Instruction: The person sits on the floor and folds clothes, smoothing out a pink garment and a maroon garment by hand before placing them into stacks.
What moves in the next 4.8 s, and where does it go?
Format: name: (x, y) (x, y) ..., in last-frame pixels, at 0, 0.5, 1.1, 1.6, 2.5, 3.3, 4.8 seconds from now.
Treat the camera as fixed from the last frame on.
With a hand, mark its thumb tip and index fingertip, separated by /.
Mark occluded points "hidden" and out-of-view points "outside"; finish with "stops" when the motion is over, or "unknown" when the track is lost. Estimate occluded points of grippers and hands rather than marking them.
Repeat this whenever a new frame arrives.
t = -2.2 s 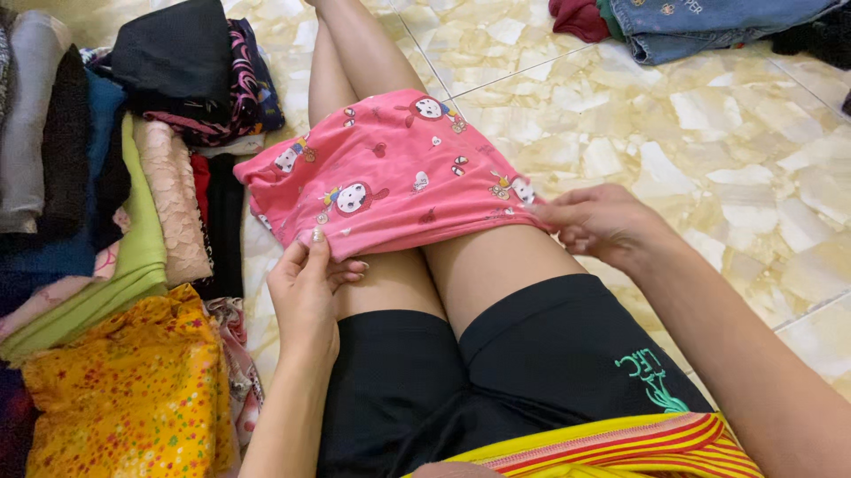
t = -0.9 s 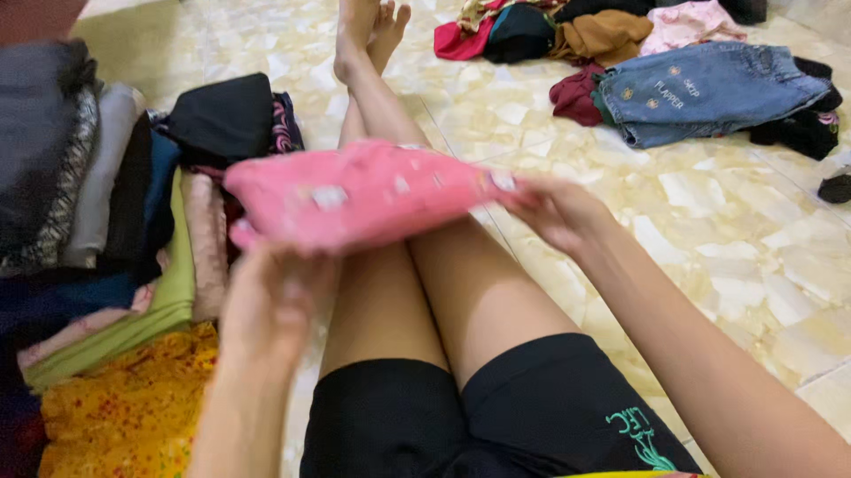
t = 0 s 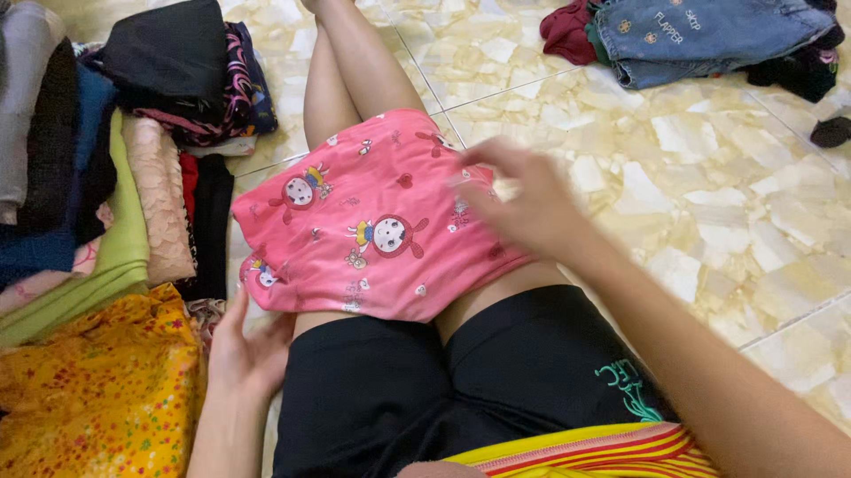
pink cartoon-print garment: (372, 223) (370, 220) (354, 222) (357, 216) (381, 205) (367, 223) (447, 167)
left hand: (244, 288)/(291, 290) (204, 298)/(220, 288) (249, 257)/(244, 276) (261, 261)/(266, 264) (369, 279)/(370, 224) (287, 260)/(272, 246) (405, 190)/(381, 219)
right hand: (458, 191)/(455, 173) (435, 351)/(366, 294) (396, 354)/(383, 272) (393, 248)/(398, 247) (399, 221)/(391, 198) (381, 126)/(364, 113) (490, 149)/(457, 150)

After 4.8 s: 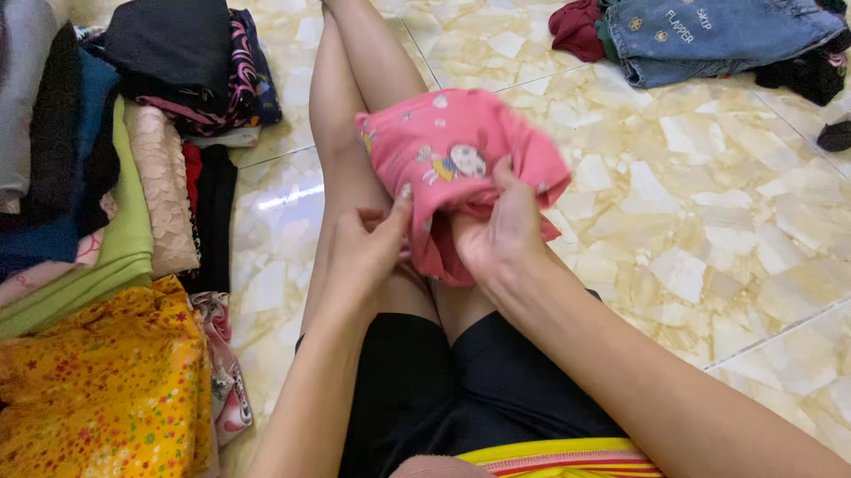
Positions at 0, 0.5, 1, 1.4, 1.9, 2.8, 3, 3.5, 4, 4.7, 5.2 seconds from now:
pink cartoon-print garment: (459, 166) (460, 191) (445, 207) (454, 219) (417, 220) (411, 222) (417, 222) (430, 220) (432, 226) (446, 234) (443, 218)
left hand: (416, 189)/(389, 218) (410, 237)/(393, 233) (397, 261)/(398, 243) (428, 287)/(416, 243) (297, 242)/(256, 234) (308, 161)/(311, 153) (316, 187)/(312, 186) (387, 280)/(362, 305) (374, 210)/(346, 210) (477, 138)/(467, 141) (300, 195)/(308, 228)
right hand: (504, 149)/(470, 149) (495, 284)/(479, 281) (444, 266)/(402, 309) (476, 219)/(484, 201) (477, 173)/(479, 164) (489, 221)/(504, 195) (488, 215)/(507, 189) (487, 152)/(498, 159) (532, 158)/(531, 169) (549, 241)/(558, 249) (490, 153)/(487, 127)

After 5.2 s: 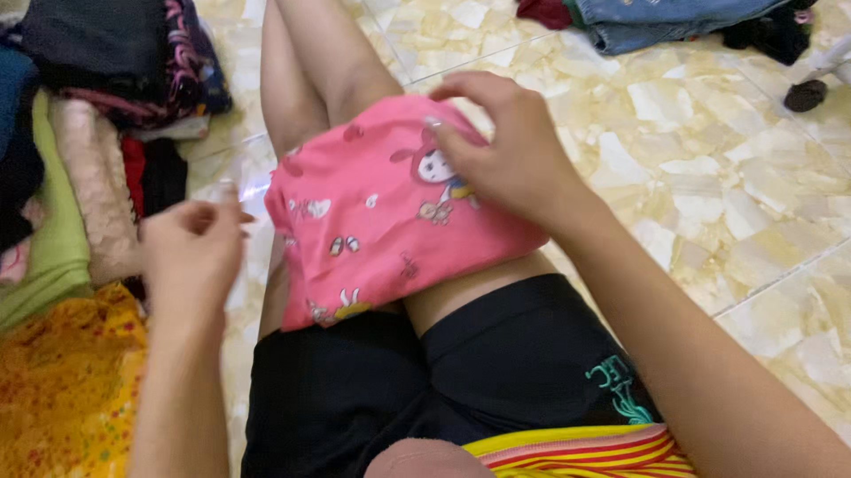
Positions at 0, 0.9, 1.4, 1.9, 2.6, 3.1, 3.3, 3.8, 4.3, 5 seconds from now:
pink cartoon-print garment: (392, 210) (365, 219) (366, 218) (366, 220) (366, 207) (32, 332) outside (64, 433) (47, 440) (74, 362)
left hand: (239, 193)/(253, 227) (347, 307)/(298, 317) (304, 329)/(285, 328) (370, 306)/(395, 321) (301, 222)/(283, 227) outside outside (162, 427)/(159, 415) (56, 453)/(125, 391) (376, 120)/(348, 115)
right hand: (436, 137)/(432, 108) (381, 186)/(396, 141) (380, 186)/(394, 141) (381, 187)/(393, 143) (411, 177)/(454, 141) (36, 257)/outside outside (7, 475)/outside (40, 445)/(28, 403) (549, 183)/(549, 175)

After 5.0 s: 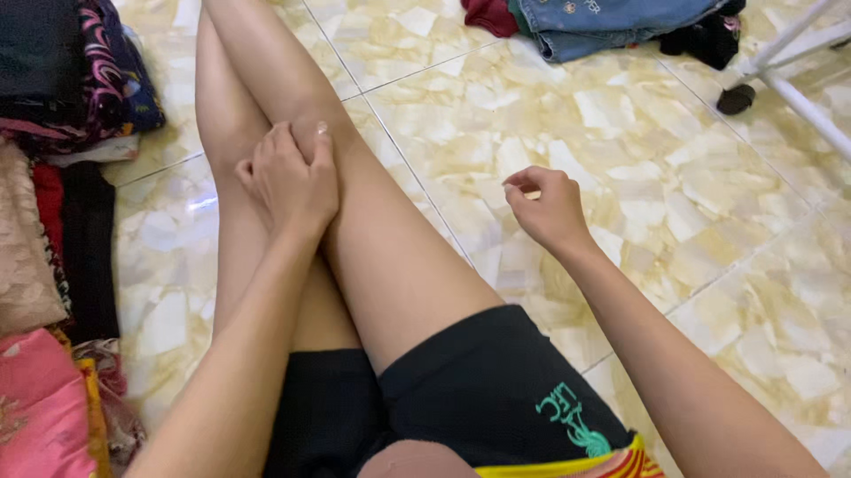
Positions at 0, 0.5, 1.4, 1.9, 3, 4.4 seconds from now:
maroon garment: (488, 13) (488, 13) outside (434, 3) (297, 265) (246, 202)
left hand: (323, 139)/(293, 134) (265, 125)/(244, 113) (261, 133)/(254, 118) (295, 98)/(293, 95) (162, 349)/(193, 338) (177, 217)/(273, 257)
right hand: (505, 194)/(505, 186) (471, 70)/(470, 38) (484, 36)/(487, 6) (398, 62)/(387, 22) (423, 153)/(437, 186) (310, 175)/(305, 223)

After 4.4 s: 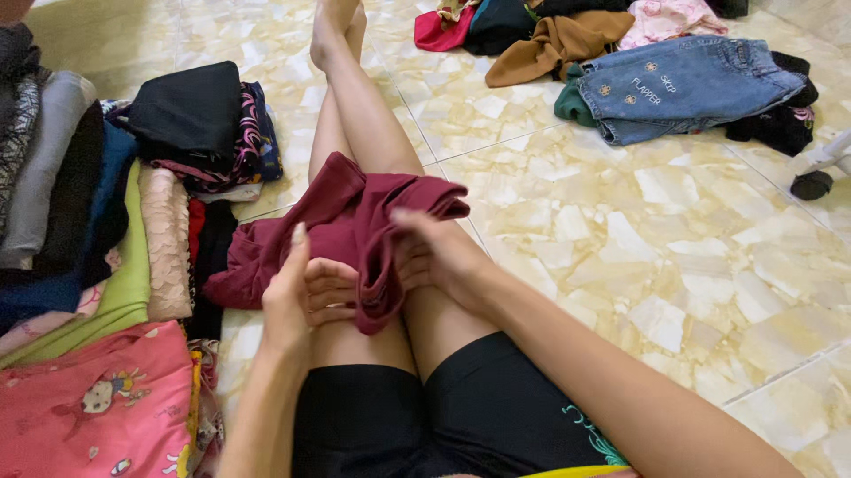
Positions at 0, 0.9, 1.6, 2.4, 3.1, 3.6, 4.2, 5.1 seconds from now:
maroon garment: (339, 239) (319, 297) (308, 165) (351, 226) (328, 221) (323, 218) (320, 212) (374, 199)
left hand: (301, 240)/(356, 282) (308, 226)/(308, 255) (79, 209)/(69, 199) (169, 208)/(164, 228) (363, 264)/(364, 229) (349, 230)/(357, 220) (336, 233)/(348, 199) (338, 283)/(339, 280)
right hand: (396, 220)/(385, 257) (379, 182)/(381, 264) (531, 105)/(508, 100) (514, 136)/(513, 137) (392, 273)/(377, 200) (391, 241)/(379, 176) (386, 208)/(382, 156) (474, 171)/(469, 149)

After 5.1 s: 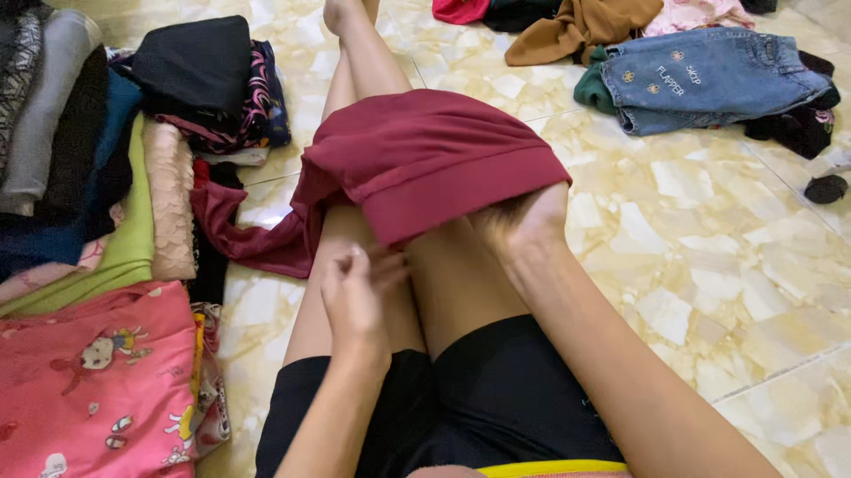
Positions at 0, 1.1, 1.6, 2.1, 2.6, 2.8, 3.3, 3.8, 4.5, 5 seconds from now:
maroon garment: (406, 166) (403, 180) (412, 183) (425, 202) (423, 206) (404, 205) (387, 205) stops
left hand: (361, 251)/(359, 249) (380, 231)/(405, 256) (367, 227)/(398, 243) (386, 237)/(404, 268) (399, 244)/(403, 275) (391, 247)/(389, 276) (366, 245)/(372, 275) (363, 237)/(367, 247) (400, 260)/(370, 230) (362, 239)/(365, 253)
right hand: (511, 145)/(506, 121) (494, 150)/(480, 135) (519, 168)/(500, 155) (546, 241)/(537, 212) (550, 224)/(533, 236) (516, 225)/(517, 239) (500, 215)/(506, 237) (515, 205)/(513, 235) (523, 208)/(518, 239) (521, 209)/(516, 238)

